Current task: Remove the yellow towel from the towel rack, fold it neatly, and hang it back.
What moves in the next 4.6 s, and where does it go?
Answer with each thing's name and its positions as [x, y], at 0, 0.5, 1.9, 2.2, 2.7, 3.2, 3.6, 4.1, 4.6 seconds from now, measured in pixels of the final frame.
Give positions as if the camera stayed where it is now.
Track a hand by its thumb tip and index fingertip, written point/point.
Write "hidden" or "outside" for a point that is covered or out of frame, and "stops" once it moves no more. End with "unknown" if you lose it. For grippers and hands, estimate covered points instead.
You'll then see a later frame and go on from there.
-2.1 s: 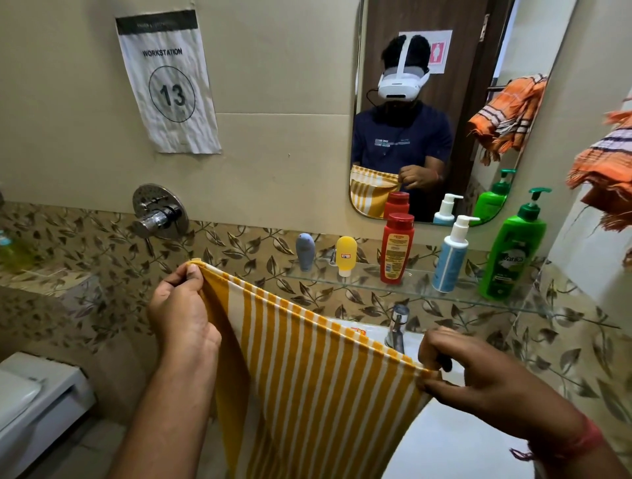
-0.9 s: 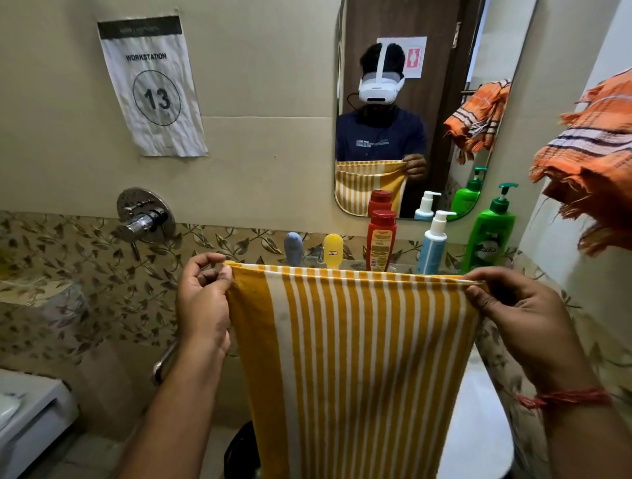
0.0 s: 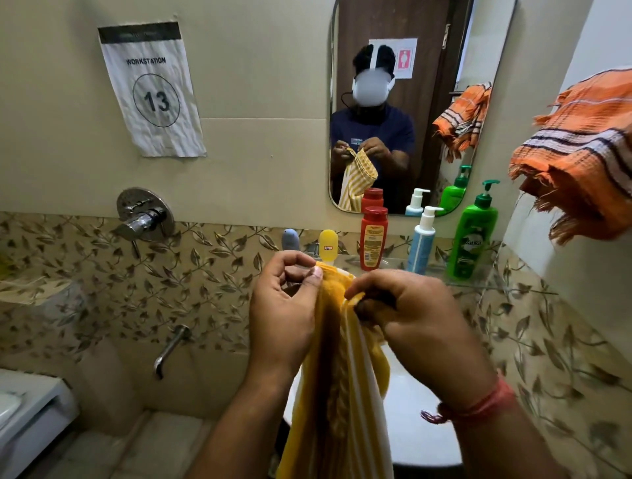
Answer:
yellow and white striped towel: [341, 380] [336, 410] [344, 403] [336, 388] [354, 371] [345, 354] [364, 347] [358, 337] [371, 318]
left hand: [315, 269]/[314, 264] [320, 289]/[319, 284] [313, 284]/[317, 285] [288, 273]/[290, 274] [284, 270]/[285, 269] [288, 261]/[290, 260] [298, 258]/[298, 237] [304, 248]/[311, 240] [343, 263]/[328, 243]
right hand: [360, 304]/[342, 294] [329, 307]/[344, 293] [324, 328]/[336, 295] [356, 375]/[347, 308] [385, 330]/[367, 307] [405, 293]/[399, 290] [408, 270]/[384, 249] [412, 268]/[418, 259] [423, 239]/[430, 208]

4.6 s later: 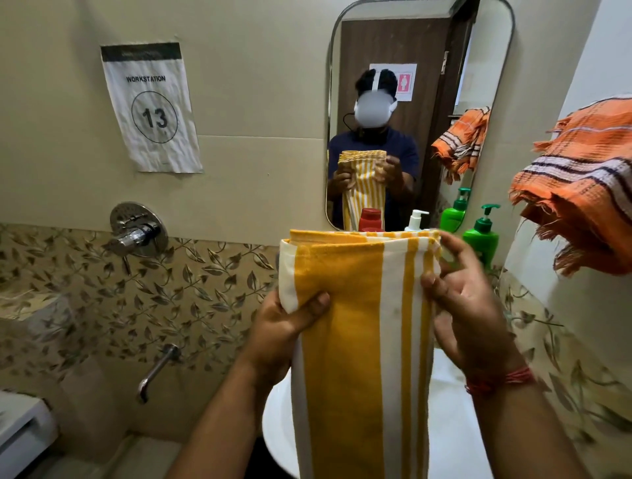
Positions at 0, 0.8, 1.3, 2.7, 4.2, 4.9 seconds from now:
yellow and white striped towel: [361, 356] [353, 364] [356, 369] [368, 373] [446, 360] outside
left hand: [332, 295]/[319, 270] [336, 295]/[320, 270] [338, 311]/[340, 291] [350, 307]/[335, 273] [441, 219]/[430, 197] outside
right hand: [419, 270]/[427, 236] [392, 351]/[390, 299] [397, 362]/[387, 314] [418, 298]/[442, 261] [570, 275]/[602, 247] unknown

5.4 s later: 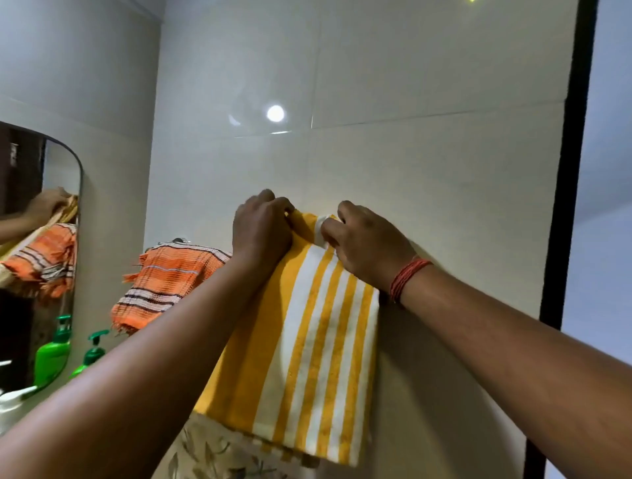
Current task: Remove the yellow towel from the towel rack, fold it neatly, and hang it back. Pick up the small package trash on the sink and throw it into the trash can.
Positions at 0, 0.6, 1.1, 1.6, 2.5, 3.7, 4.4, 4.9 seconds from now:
yellow and white striped towel: [301, 341] [276, 351] [291, 347] [289, 344] [253, 322] hidden hidden hidden
left hand: [279, 216]/[290, 209] [293, 248]/[288, 266] [284, 241]/[279, 260] [280, 244]/[274, 262] outside outside unknown
right hand: [337, 241]/[333, 236] [316, 262]/[314, 258] [259, 293]/[297, 294] [274, 307]/[301, 271] outside outside outside unknown

